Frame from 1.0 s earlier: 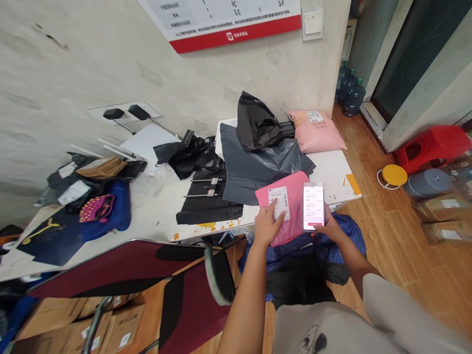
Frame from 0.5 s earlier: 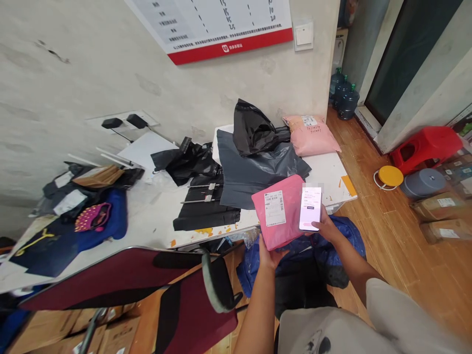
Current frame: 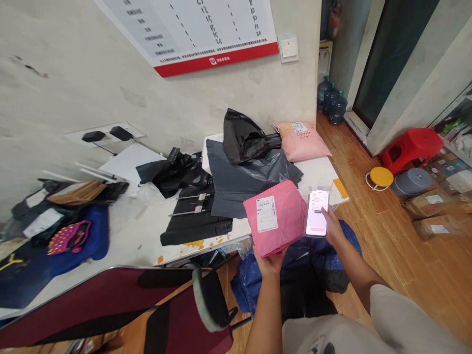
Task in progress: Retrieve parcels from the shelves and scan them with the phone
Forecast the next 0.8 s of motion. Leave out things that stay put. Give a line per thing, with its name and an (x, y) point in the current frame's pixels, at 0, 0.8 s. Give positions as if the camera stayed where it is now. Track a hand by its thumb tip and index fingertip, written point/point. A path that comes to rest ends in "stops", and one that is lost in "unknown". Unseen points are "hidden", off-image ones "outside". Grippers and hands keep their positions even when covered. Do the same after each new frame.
left hand: (257, 240)/(263, 230) (270, 245)/(266, 247)
right hand: (319, 208)/(319, 203) (334, 205)/(320, 206)

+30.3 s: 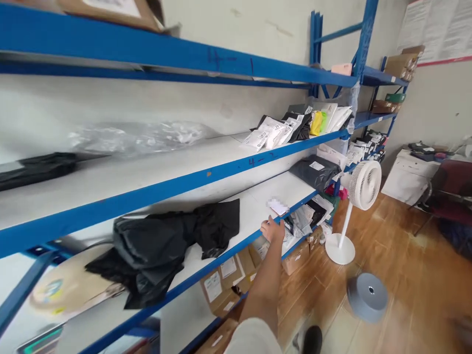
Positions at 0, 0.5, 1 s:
left hand: (280, 221)/(270, 218) (282, 205)/(271, 203) (294, 214)/(282, 207)

